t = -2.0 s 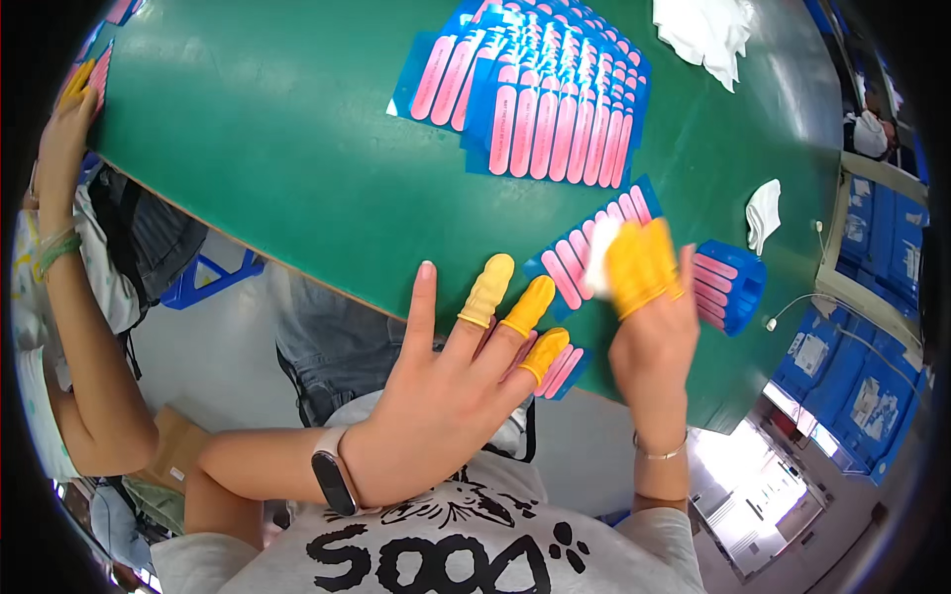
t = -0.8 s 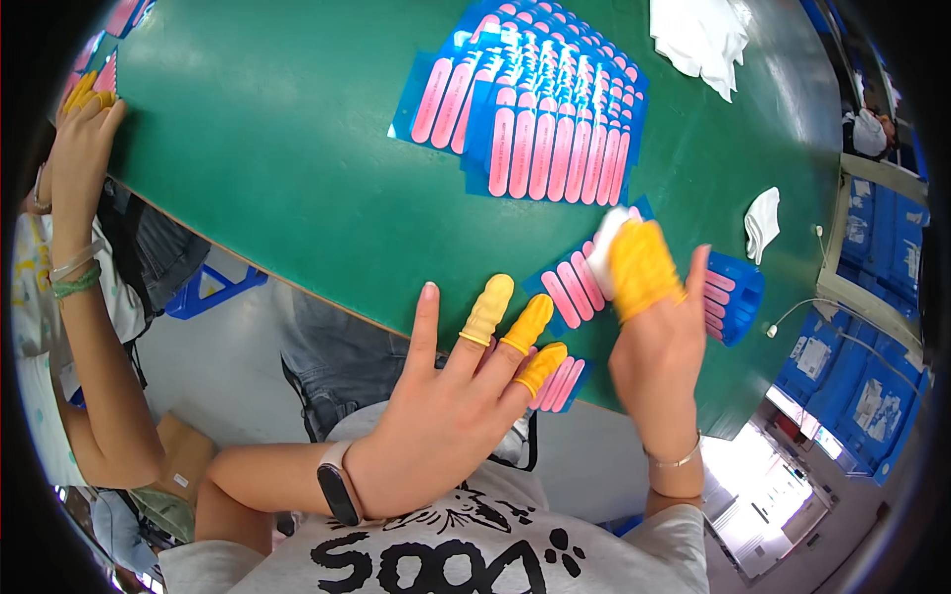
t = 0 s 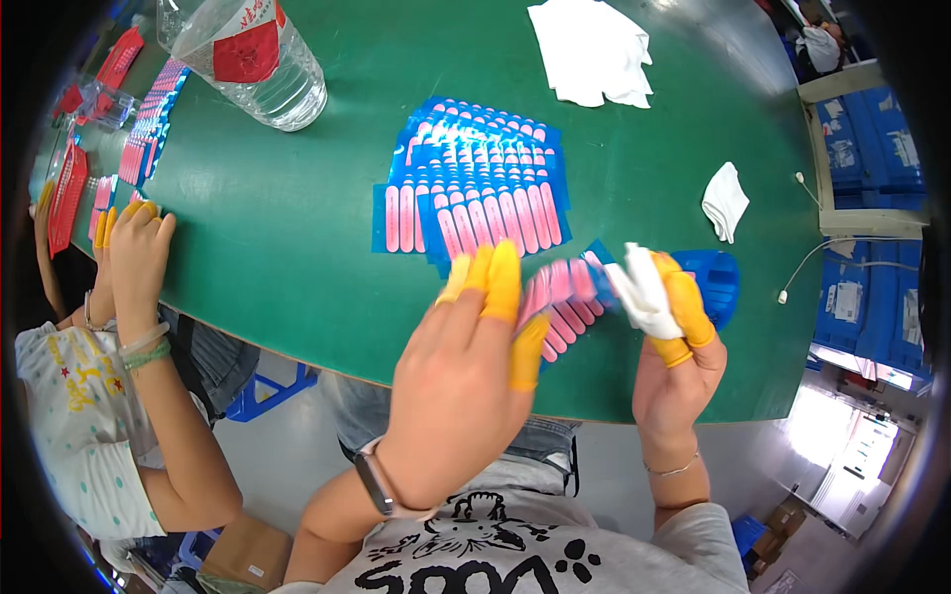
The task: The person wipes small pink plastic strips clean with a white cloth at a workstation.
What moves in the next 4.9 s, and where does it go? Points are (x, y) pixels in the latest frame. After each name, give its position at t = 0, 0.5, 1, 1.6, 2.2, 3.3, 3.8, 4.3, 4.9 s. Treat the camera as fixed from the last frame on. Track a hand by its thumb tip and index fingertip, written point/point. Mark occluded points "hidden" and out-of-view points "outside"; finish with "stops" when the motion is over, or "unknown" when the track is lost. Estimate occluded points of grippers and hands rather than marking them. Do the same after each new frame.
folded white wiping cloth: (642, 293) (646, 352) (649, 266) (635, 281) (630, 322) (726, 397) (684, 417) (722, 377) (755, 329)
blue sheet of pink strips: (562, 282) (611, 265) (587, 279) (573, 287) (549, 335) (666, 338) (644, 338) (673, 302) (663, 291)
left hand: (541, 355)/(521, 277) (579, 316)/(580, 250) (596, 332)/(573, 252) (557, 336)/(536, 273) (521, 386)/(527, 320) (619, 368)/(655, 376) (601, 377)/(627, 377) (643, 346)/(680, 342) (647, 321)/(689, 242)
right hand: (649, 330)/(656, 280) (654, 379)/(668, 317) (656, 305)/(676, 260) (652, 316)/(662, 275) (654, 350)/(661, 320) (754, 421)/(752, 409) (723, 411)/(716, 407) (745, 399)/(743, 391) (763, 362)/(790, 338)

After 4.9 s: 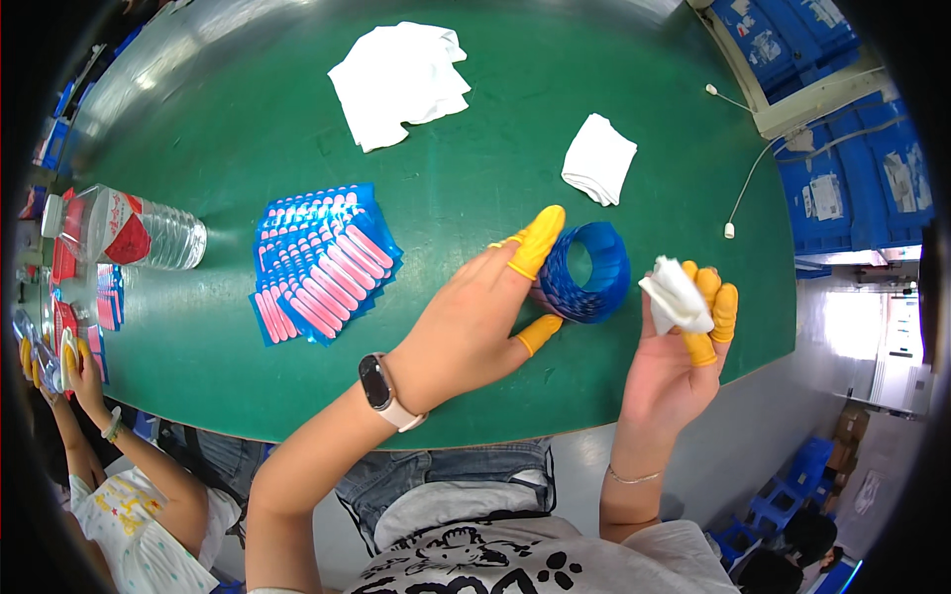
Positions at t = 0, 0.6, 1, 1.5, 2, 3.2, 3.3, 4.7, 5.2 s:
folded white wiping cloth: (675, 297) (407, 385) (375, 427) (395, 426) (383, 429) (325, 536) (327, 537) (275, 481) (325, 488)
blue sheet of pink strips: hidden (373, 307) (382, 362) stops
blue sheet of pink strips: hidden (343, 292) (375, 335) stops
left hand: (544, 327)/(553, 230) (379, 414)/(358, 380) (374, 430)/(331, 385) (383, 435)/(367, 398) (369, 435)/(353, 392) (372, 545)/(330, 514) (376, 550)/(332, 517) (326, 484)/(298, 440) (356, 471)/(348, 461)
right hand: (699, 332)/(727, 291) (414, 431)/(451, 293) (405, 434)/(394, 355) (425, 399)/(421, 341) (434, 394)/(413, 352) (470, 559)/(436, 525) (483, 567)/(451, 534) (447, 563)/(416, 476) (413, 497)/(393, 450)

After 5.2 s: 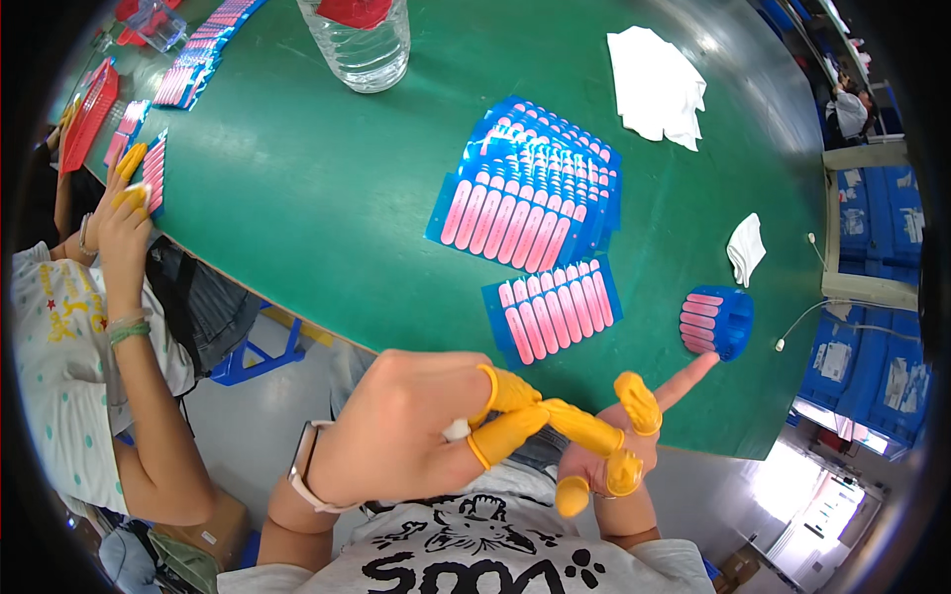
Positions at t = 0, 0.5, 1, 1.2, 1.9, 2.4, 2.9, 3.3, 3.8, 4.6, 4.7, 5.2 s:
folded white wiping cloth: (456, 431) (457, 345) (568, 356) (666, 276) (552, 330) (541, 332) (564, 302) (546, 327) (556, 345) (541, 365) (543, 364) (570, 299)
blue sheet of pink strips: (556, 318) (556, 318) (556, 318) (556, 318) (554, 309) (556, 326) (555, 333) (559, 342) (562, 342) (566, 339) (566, 342) (553, 335)
left hand: (517, 421)/(514, 406) (415, 240)/(465, 234) (548, 339)/(534, 250) (501, 337)/(506, 270) (494, 410)/(515, 366) (483, 417)/(497, 379) (489, 422)/(500, 379) (490, 446)/(500, 377) (496, 452)/(507, 372) (497, 448)/(504, 374) (497, 448)/(505, 375) (503, 443)/(509, 368)
right hand: (554, 461)/(555, 407) (617, 420)/(613, 293) (584, 365)/(586, 313) (646, 314)/(666, 287) (579, 376)/(553, 342) (566, 384)/(532, 359) (571, 373)/(540, 342) (572, 383)/(539, 354) (558, 390)/(543, 365) (562, 398)/(538, 370) (566, 397)/(539, 370) (582, 377)/(547, 338)

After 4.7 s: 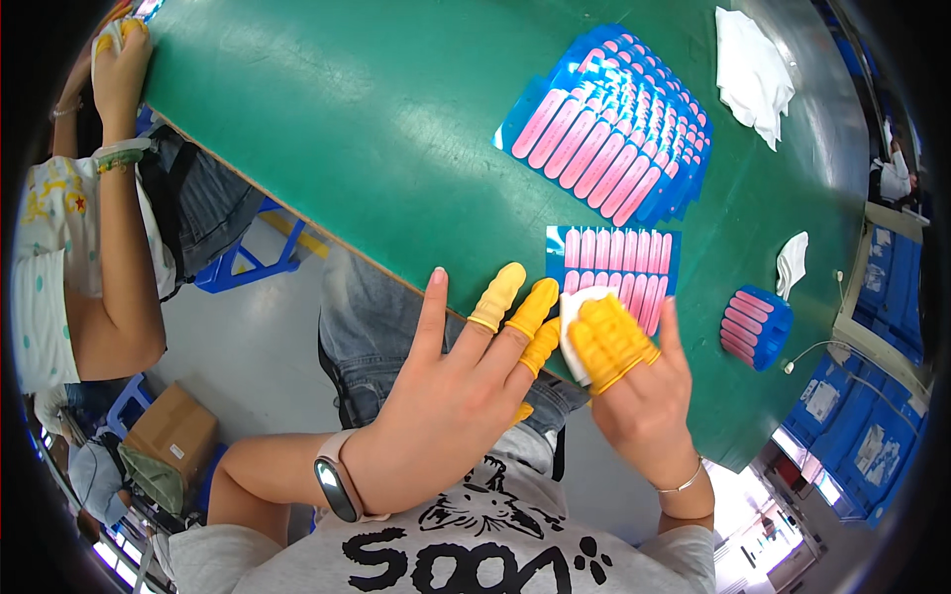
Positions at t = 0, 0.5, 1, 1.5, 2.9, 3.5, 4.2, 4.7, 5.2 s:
folded white wiping cloth: (584, 324) (629, 258) (636, 274) (617, 264) (665, 271) (607, 277) (597, 276) (603, 303) (623, 299)
blue sheet of pink strips: (611, 304) (597, 293) (618, 296) (587, 293) (614, 332) (611, 345) (634, 335) (650, 328) (651, 338)
blue sheet of pink strips: (614, 251) (598, 242) (613, 251) (592, 245) (612, 267) (625, 260) (628, 266) stops
left hand: (513, 409)/(542, 327) (520, 404)/(548, 320) (534, 375)/(543, 331) (516, 404)/(529, 323) (527, 425)/(562, 359) (543, 412)/(551, 383) (543, 404)/(556, 376) (541, 406)/(561, 375) (540, 403)/(571, 366)
right hand: (599, 366)/(580, 330) (621, 348)/(598, 296) (623, 352)/(609, 297) (602, 356)/(593, 302) (669, 337)/(656, 282) (616, 359)/(597, 309) (618, 340)/(596, 299) (621, 360)/(603, 321) (635, 351)/(620, 310)

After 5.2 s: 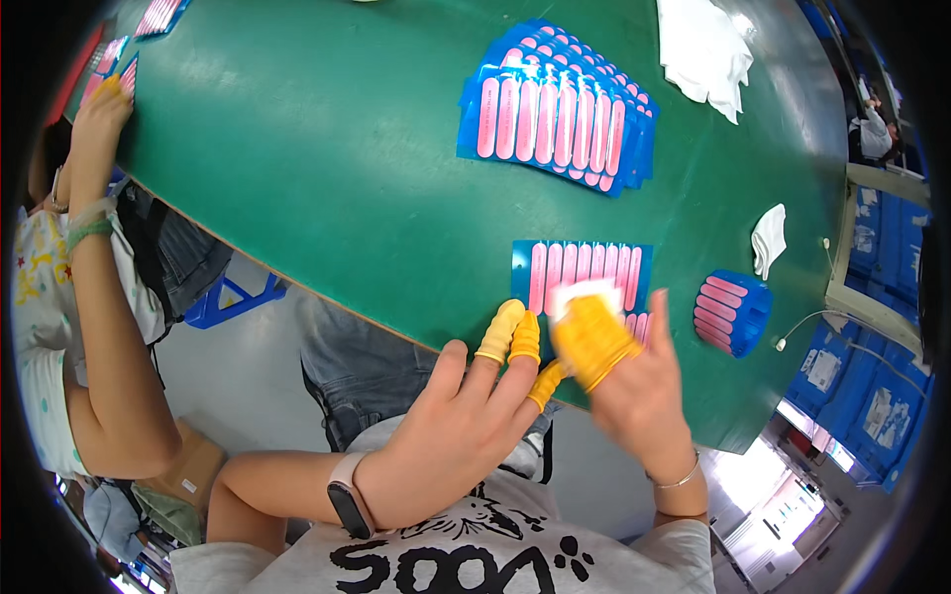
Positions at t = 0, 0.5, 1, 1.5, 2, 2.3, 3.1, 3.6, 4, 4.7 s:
folded white wiping cloth: (584, 301) (642, 261) (661, 250) (610, 251) (612, 338) (597, 330) (652, 351) (644, 300) (592, 276) (583, 306)
blue sheet of pink strips: (617, 339) (594, 344) (600, 346) (589, 349) (605, 346) (566, 349) (580, 378) hidden hidden hidden
blue sheet of pink strips: (581, 272) (578, 275) (576, 272) (557, 268) (570, 259) (560, 266) (544, 274) (576, 274) (572, 302) (565, 337)
left hand: (508, 414)/(536, 374) (508, 414)/(540, 371) (507, 413)/(538, 372) (501, 412)/(523, 382) (502, 415)/(545, 372) (512, 407)/(544, 355) (513, 406)/(546, 380) (536, 340)/(548, 286) (523, 360)/(553, 297) (522, 355)/(557, 303)
right hand: (603, 352)/(580, 314) (627, 326)/(609, 285) (642, 312)/(635, 272) (631, 320)/(609, 283) (628, 379)/(613, 357) (601, 383)/(592, 372) (649, 378)/(654, 359) (652, 333)/(665, 305) (593, 305)/(603, 268) (587, 326)/(597, 289)

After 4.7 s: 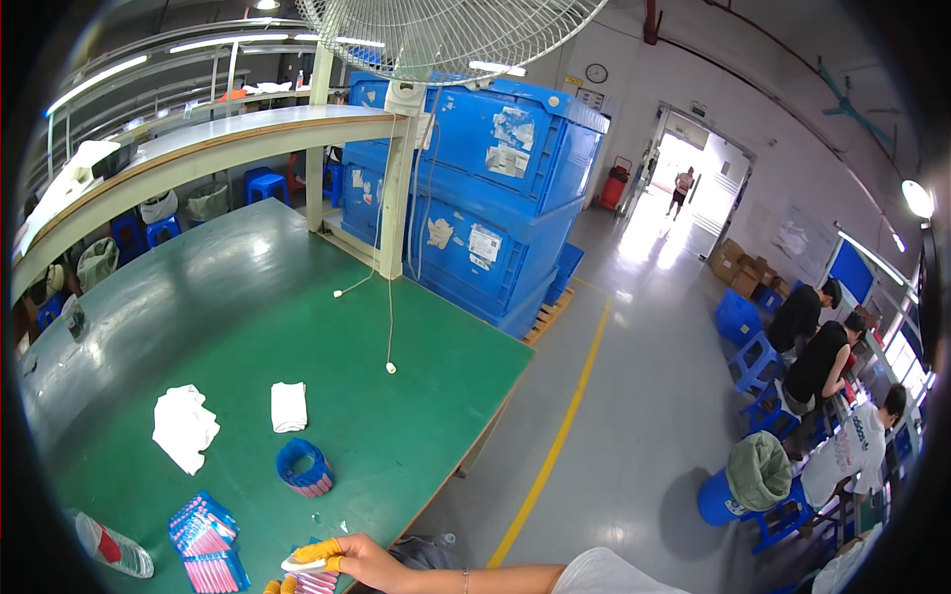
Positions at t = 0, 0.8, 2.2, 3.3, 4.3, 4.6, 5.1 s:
folded white wiping cloth: (305, 563) (304, 572) (391, 507) (379, 523) (349, 503) stops
blue sheet of pink strips: hidden hidden (341, 571) (341, 569) (325, 541) (335, 542) (331, 530)
blue sheet of pink strips: (316, 579) (315, 586) (337, 564) (339, 567) (310, 539) (329, 538) (327, 525)
left hand: outside/(287, 580) outside/(283, 579) (349, 589)/(307, 537) (335, 593)/(304, 535) (314, 570)/(301, 542) (316, 587)/(314, 558) (317, 569)/(322, 546)
right hand: (321, 562)/(296, 553) (325, 574)/(300, 565) (415, 483)/(405, 480) (386, 484)/(391, 494) (373, 486)/(362, 475) (374, 512)/(369, 512) (378, 506)/(371, 503)

